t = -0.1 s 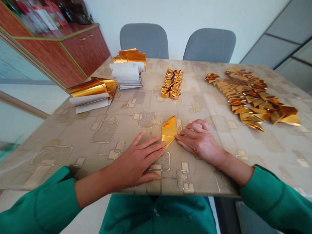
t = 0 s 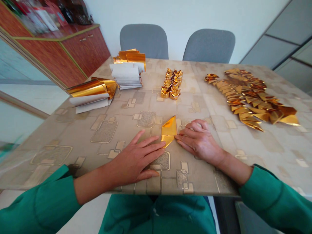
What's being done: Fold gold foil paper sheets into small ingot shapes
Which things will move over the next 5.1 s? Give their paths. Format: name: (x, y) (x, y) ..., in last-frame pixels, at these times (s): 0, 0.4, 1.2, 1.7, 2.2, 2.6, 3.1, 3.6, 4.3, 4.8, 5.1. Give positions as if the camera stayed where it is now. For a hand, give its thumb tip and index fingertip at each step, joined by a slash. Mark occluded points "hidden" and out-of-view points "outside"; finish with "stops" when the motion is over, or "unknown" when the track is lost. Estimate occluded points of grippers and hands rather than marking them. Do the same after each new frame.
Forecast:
folded gold foil paper: (169, 132) (169, 132) (172, 129) (170, 128) (168, 126) (163, 128) (168, 128) (173, 137) (171, 134) stops
left hand: (158, 175)/(167, 152) (158, 175)/(166, 152) (168, 143)/(168, 143) (168, 139)/(165, 141) (167, 139)/(165, 141) (159, 132)/(161, 125) (158, 129)/(161, 129) (167, 145)/(168, 143) (163, 146)/(168, 144) (162, 145)/(168, 142) (162, 145)/(169, 140)
right hand: (179, 140)/(177, 141) (168, 141)/(176, 138) (178, 125)/(180, 130) (173, 122)/(177, 126) (165, 109)/(167, 114) (169, 121)/(167, 120) (176, 129)/(177, 131) (182, 142)/(181, 144) (176, 135)/(176, 136) (172, 130)/(175, 132) (172, 131)/(176, 131)

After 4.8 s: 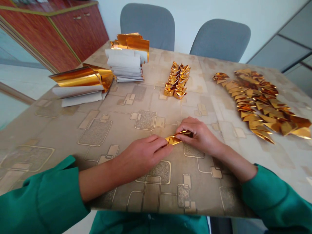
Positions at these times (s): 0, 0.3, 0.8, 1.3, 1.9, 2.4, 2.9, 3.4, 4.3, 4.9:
left hand: (163, 153)/(170, 149) (163, 153)/(171, 147) (163, 153)/(171, 147) (163, 153)/(170, 147) (163, 153)/(174, 145) (160, 172)/(172, 148) (159, 176)/(172, 148) (158, 176)/(169, 150) (161, 172)/(173, 147) (156, 177)/(172, 149)
right hand: (176, 136)/(178, 137) (175, 136)/(180, 137) (176, 136)/(179, 134) (177, 136)/(180, 136) (175, 139)/(179, 134) (177, 139)/(179, 135) (183, 138)/(181, 138) (184, 136)/(182, 137) (179, 130)/(182, 134) (179, 137)/(177, 125)

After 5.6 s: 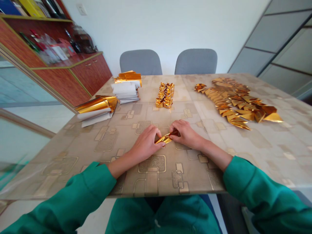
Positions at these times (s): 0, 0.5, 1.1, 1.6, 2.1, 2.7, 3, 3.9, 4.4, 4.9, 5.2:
folded gold foil paper: (166, 138) (167, 135) (163, 124) (167, 124) (169, 129) (165, 131) (165, 130) (165, 132) (163, 126) (165, 127) (165, 128)
left hand: (163, 142)/(160, 139) (165, 134)/(165, 137) (162, 123)/(159, 125) (168, 127)/(166, 125) (171, 130)/(168, 130) (165, 129)/(164, 130) (166, 130)/(163, 129) (168, 131)/(165, 130) (168, 130)/(166, 129) (167, 130)/(169, 130) (168, 131)/(170, 132)
right hand: (171, 135)/(172, 134) (170, 132)/(172, 134) (174, 124)/(172, 127) (173, 126)/(176, 128) (170, 127)/(173, 130) (173, 135)/(167, 132) (174, 137)/(168, 138) (169, 142)/(166, 140) (168, 132)/(173, 134) (169, 131)/(175, 133) (167, 135)/(173, 135)

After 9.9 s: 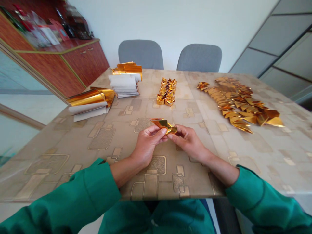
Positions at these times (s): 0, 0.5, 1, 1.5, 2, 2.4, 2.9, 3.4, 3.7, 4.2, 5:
folded gold foil paper: (166, 126) (165, 126) (163, 124) (165, 124) (167, 126) (167, 126) (167, 126) (166, 124) (169, 124) (162, 124) (168, 132)
left hand: (169, 129)/(167, 129) (168, 129)/(166, 130) (167, 127)/(159, 126) (167, 127)/(164, 125) (168, 129)/(167, 123) (169, 130)/(168, 124) (169, 130)/(167, 127) (168, 130)/(167, 129) (167, 132)/(171, 128) (161, 122)/(158, 123) (166, 129)/(162, 129)
right hand: (167, 135)/(170, 138) (167, 134)/(170, 138) (171, 130)/(176, 137) (166, 136)/(170, 139) (170, 132)/(177, 138) (172, 129)/(178, 139) (168, 136)/(173, 139) (173, 131)/(179, 137) (175, 129)/(181, 135) (176, 128)/(175, 124) (173, 138)/(165, 137)

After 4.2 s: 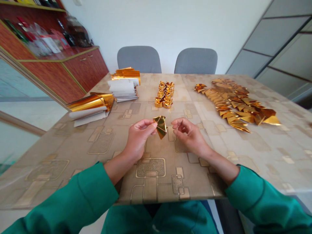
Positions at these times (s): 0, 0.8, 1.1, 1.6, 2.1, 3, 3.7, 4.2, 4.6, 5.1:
folded gold foil paper: (160, 126) (166, 134) (165, 132) (166, 129) (167, 129) (169, 133) (167, 127) (166, 129) (167, 130) (167, 131)
left hand: (159, 124)/(157, 125) (164, 131)/(161, 131) (164, 130)/(160, 131) (167, 132)/(162, 133) (168, 132)/(165, 132) (170, 135)/(167, 137) (166, 131)/(163, 131) (166, 132)/(164, 132) stops
right hand: (174, 129)/(173, 126) (172, 140)/(163, 139) (170, 141)/(166, 137) (168, 135)/(170, 137) (169, 132)/(172, 137) (167, 137)/(171, 139) (169, 134)/(173, 137) (169, 135)/(173, 136) (170, 135)/(174, 134) (170, 137)/(172, 138)

